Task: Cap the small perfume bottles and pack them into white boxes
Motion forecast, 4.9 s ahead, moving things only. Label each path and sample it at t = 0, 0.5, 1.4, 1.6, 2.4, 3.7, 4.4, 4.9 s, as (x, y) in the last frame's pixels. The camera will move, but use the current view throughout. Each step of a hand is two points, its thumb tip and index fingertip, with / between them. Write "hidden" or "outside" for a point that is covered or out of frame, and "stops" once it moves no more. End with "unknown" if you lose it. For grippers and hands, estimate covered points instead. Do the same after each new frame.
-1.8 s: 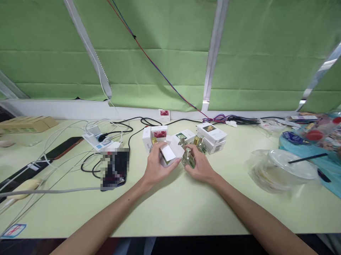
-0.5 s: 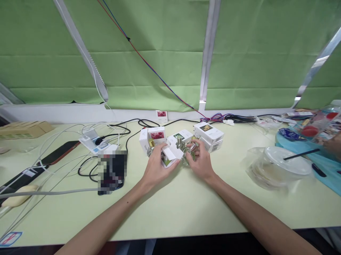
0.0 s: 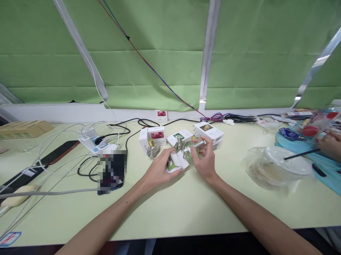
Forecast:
small glass perfume bottle with silver cap: (191, 150) (186, 154) (185, 155) (186, 155) (185, 156) (185, 157) (185, 156) (184, 159)
right hand: (192, 148)/(198, 139) (188, 152)/(192, 142) (186, 153)/(190, 143) (185, 153)/(189, 144) (183, 154)/(187, 145) (182, 156)/(184, 148) (180, 156)/(185, 148) (187, 148)/(185, 150)

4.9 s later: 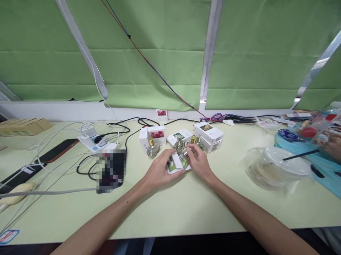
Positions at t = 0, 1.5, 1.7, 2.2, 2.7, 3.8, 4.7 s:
right hand: (187, 148)/(185, 149) (185, 149)/(185, 152) (185, 149)/(185, 152) (185, 150)/(184, 153) (184, 150)/(183, 153) (183, 150)/(182, 153) (180, 154)/(179, 157)

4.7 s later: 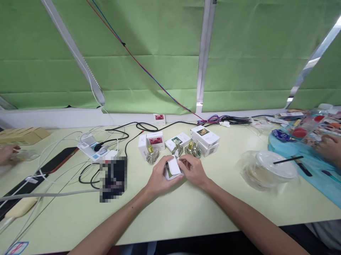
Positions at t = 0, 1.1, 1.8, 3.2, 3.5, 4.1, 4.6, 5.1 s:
left hand: (180, 174)/(174, 159) (180, 173)/(172, 159) (176, 170)/(167, 155) (177, 178)/(162, 154) (177, 180)/(163, 154) (179, 184)/(164, 151) (177, 175)/(164, 153) (176, 174)/(165, 155)
right hand: (179, 161)/(178, 164) (180, 163)/(174, 164) (187, 157)/(183, 155) (181, 166)/(174, 155) (181, 167)/(175, 155) (180, 170)/(172, 157) (179, 171)/(169, 161) (179, 170)/(169, 160)

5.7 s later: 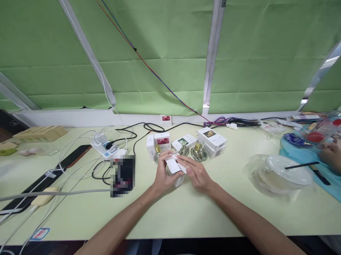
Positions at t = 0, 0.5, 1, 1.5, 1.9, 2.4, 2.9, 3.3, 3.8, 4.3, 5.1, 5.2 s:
left hand: (183, 173)/(172, 157) (183, 173)/(172, 156) (183, 174)/(172, 155) (182, 170)/(172, 156) (178, 169)/(171, 157) (174, 169)/(172, 157) (175, 168)/(172, 150) (174, 167)/(170, 151) (172, 165)/(178, 152) (172, 166)/(178, 155) (179, 172)/(181, 157) (178, 169)/(181, 157)
right hand: (188, 168)/(176, 160) (187, 169)/(175, 160) (185, 170)/(174, 162) (187, 169)/(177, 159) (184, 169)/(178, 157) (179, 173)/(175, 157) (179, 172)/(174, 160) (174, 179)/(173, 159) (174, 179)/(176, 159) (175, 176)/(181, 155) stops

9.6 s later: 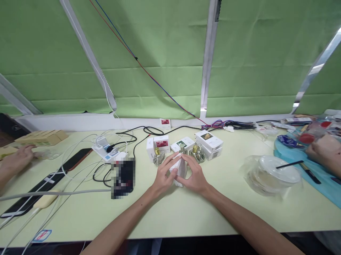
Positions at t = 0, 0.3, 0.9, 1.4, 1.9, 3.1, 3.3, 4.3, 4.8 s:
left hand: (176, 168)/(181, 157) (176, 167)/(182, 157) (176, 168)/(181, 157) (176, 168)/(182, 158) (181, 170)/(182, 158) (170, 164)/(178, 158) (171, 165)/(179, 158) (174, 166)/(176, 159) (173, 163)/(174, 156)
right hand: (176, 173)/(179, 156) (176, 174)/(179, 156) (176, 174)/(179, 156) (176, 174)/(179, 156) (176, 175)/(180, 154) (175, 175)/(181, 151) (176, 176)/(181, 151) (179, 168)/(180, 155) (182, 165)/(182, 154)

